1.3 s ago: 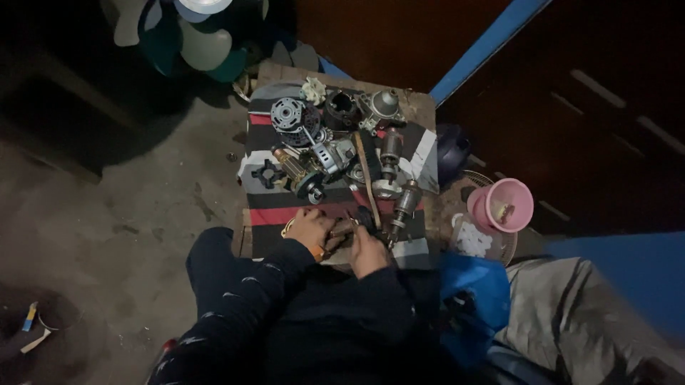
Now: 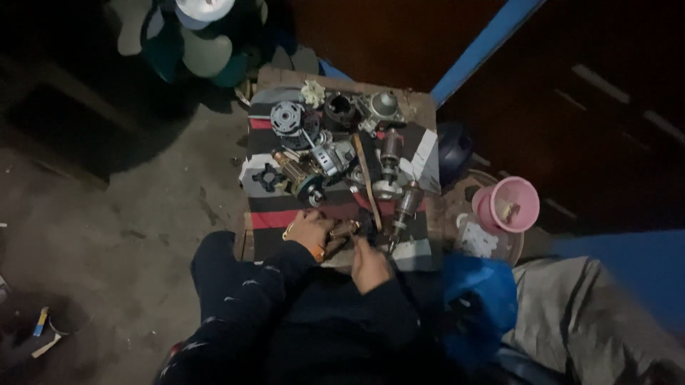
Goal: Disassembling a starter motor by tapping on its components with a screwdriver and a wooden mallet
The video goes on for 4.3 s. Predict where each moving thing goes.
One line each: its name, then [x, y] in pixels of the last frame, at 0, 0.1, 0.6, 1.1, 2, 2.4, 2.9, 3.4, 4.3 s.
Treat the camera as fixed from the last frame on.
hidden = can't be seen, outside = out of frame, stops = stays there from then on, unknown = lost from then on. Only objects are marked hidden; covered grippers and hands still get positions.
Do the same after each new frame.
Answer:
thin metal screwdriver: [356, 234] [354, 230] [350, 221] [358, 235] [359, 234] [357, 237] [354, 222] [354, 231] [352, 223]

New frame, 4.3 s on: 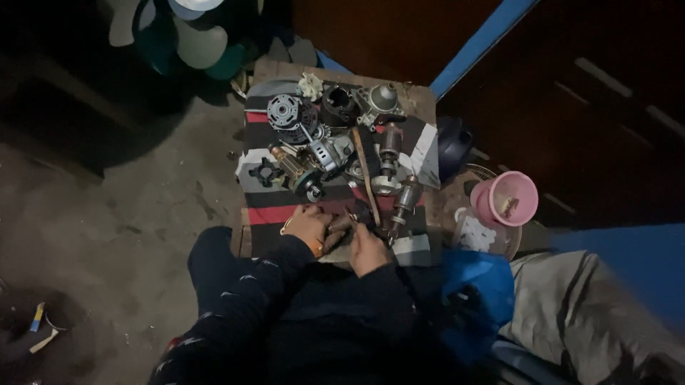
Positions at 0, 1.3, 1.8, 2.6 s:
thin metal screwdriver: [351, 218] [355, 224] [353, 218] [348, 232]

